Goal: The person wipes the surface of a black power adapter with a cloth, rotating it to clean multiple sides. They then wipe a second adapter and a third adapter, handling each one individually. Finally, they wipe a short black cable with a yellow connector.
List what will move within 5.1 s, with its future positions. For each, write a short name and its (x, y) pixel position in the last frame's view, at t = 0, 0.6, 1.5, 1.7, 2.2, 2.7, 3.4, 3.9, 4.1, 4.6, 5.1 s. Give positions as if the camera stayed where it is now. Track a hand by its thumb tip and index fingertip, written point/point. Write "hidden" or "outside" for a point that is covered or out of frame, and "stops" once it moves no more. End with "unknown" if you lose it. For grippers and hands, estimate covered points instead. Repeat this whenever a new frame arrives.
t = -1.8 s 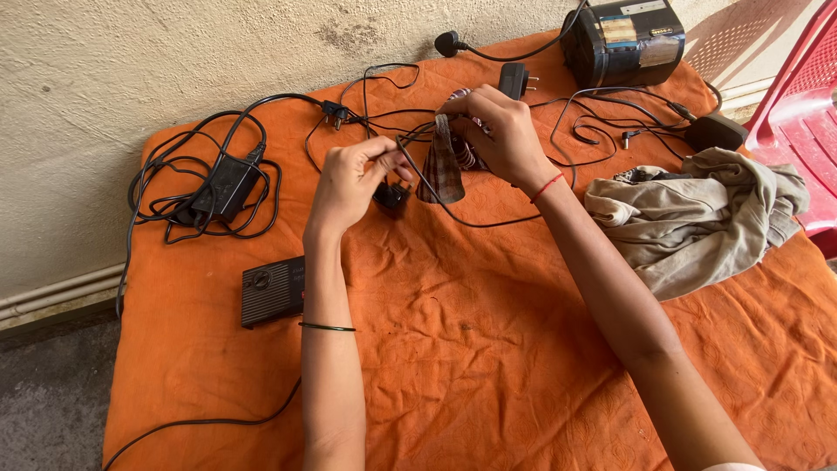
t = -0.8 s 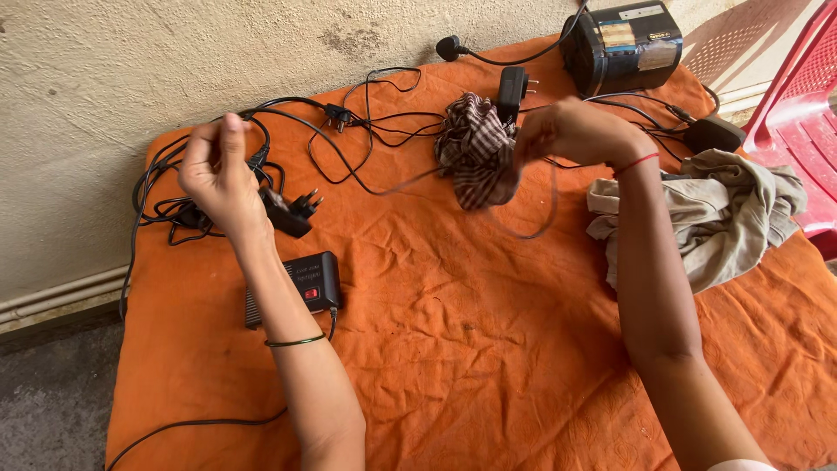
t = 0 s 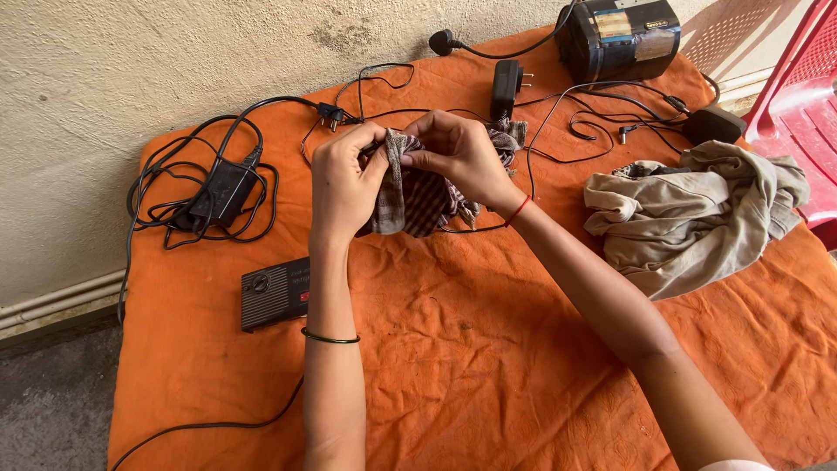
black power adapter with yellow-tipped cable: (368, 164) (303, 209) (301, 243) (326, 233) (326, 236) (300, 240) (321, 236) (316, 238) (310, 241) (302, 241) (317, 237)
maroon checkered cloth: (425, 190) (484, 135) (423, 162) (443, 156) (473, 130) (441, 149) (481, 128) (455, 123) (479, 123) (513, 115) (472, 136)
left hand: (390, 144)/(389, 142) (274, 121)/(287, 137) (371, 114)/(378, 107) (251, 116)/(264, 110) (252, 124)/(208, 89) (399, 128)/(400, 156) (166, 133)/(198, 143) (442, 141)/(423, 108) (398, 137)/(407, 146) (360, 104)/(381, 97) (433, 125)/(426, 111)
right hand: (406, 156)/(403, 138) (494, 77)/(495, 62) (431, 129)/(423, 105) (443, 118)/(442, 106) (491, 70)/(489, 62) (450, 113)/(446, 97) (519, 81)/(510, 71) (461, 110)/(454, 95) (538, 47)/(532, 41) (559, 33)/(555, 29) (467, 98)/(469, 77)

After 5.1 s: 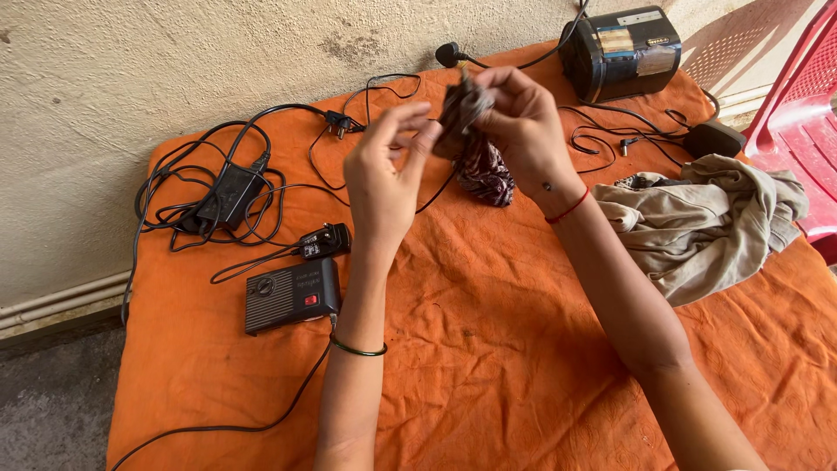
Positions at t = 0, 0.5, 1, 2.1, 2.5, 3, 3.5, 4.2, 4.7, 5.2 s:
black power adapter with yellow-tipped cable: (324, 242) (322, 242) (324, 241) (325, 241) (327, 240) (325, 242) (319, 239) (352, 129) (327, 241) (313, 241)
maroon checkered cloth: (477, 147) (455, 160) (466, 177) (475, 175) (484, 177) (480, 178) (452, 180) (465, 191) (462, 206) (401, 116)
left hand: (440, 135)/(434, 122) (427, 125)/(426, 115) (437, 147)/(431, 142) (427, 148)/(429, 144) (433, 144)/(439, 127) (430, 127)/(430, 112) (423, 137)/(421, 122) (312, 113)/(332, 88) (51, 206)/(31, 170) (150, 147)/(132, 110)
right hand: (473, 110)/(475, 90) (462, 117)/(459, 100) (442, 139)/(442, 125) (470, 134)/(449, 127) (460, 145)/(447, 131) (455, 126)/(453, 105) (439, 143)/(437, 143) (433, 160)/(433, 159) (458, 171)/(458, 163) (380, 33)/(383, 13)

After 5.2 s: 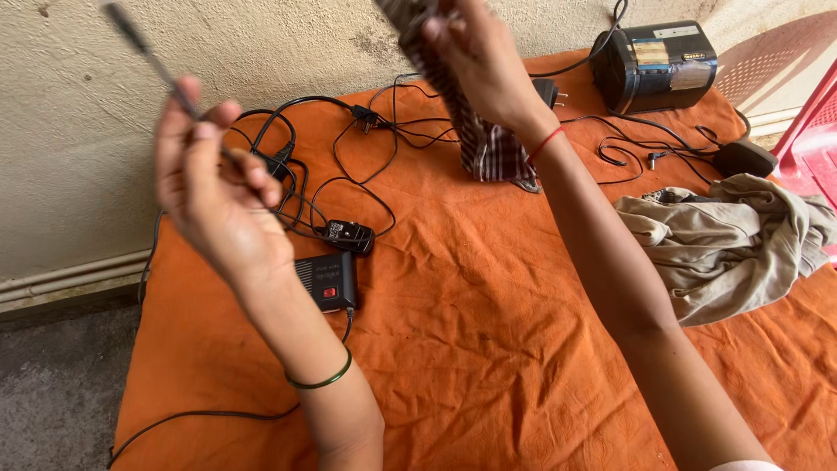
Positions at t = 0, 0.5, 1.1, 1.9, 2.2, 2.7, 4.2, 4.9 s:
black power adapter with yellow-tipped cable: (348, 235) (369, 241) (346, 238) (349, 240) (353, 240) (361, 242) (371, 241) (365, 237)
maroon checkered cloth: (473, 118) (450, 138) stops
beige cloth: (726, 242) (726, 242) (705, 215) (502, 246) (529, 233) (500, 257) (486, 254) (489, 250)
left hand: (202, 132)/(188, 95) (331, 103)/(344, 68) (419, 122)/(427, 132) (476, 162)/(475, 155) (465, 149)/(488, 116) (461, 139)/(453, 91) (259, 121)/(271, 96) (145, 162)/(155, 131)
right hand: (429, 34)/(433, 15) (641, 187)/(664, 155) (693, 112)/(695, 101) (539, 190)/(531, 133) (560, 79)/(563, 82) (467, 144)/(473, 141) (443, 160)/(445, 187) (443, 220)/(454, 238)

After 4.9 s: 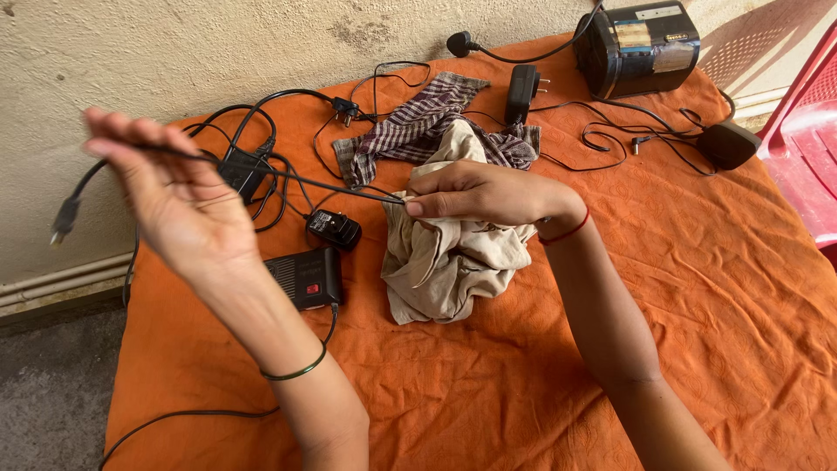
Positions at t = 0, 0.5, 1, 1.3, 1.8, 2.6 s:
black power adapter with yellow-tipped cable: (333, 229) (344, 220) (354, 236) (350, 222) (365, 224) (376, 237)
beige cloth: (454, 238) (488, 202) (456, 238) (460, 246) (471, 214) (458, 252)
left hand: (99, 159)/(108, 126) (116, 148)/(149, 119) (389, 123)/(393, 137) (61, 177)/(103, 171) (137, 159)/(136, 157) (248, 121)/(303, 142)
right hand: (411, 210)/(426, 228) (537, 50)/(537, 72) (423, 160)/(445, 155) (397, 226)/(423, 206) (493, 68)/(516, 81) (392, 183)/(410, 169)

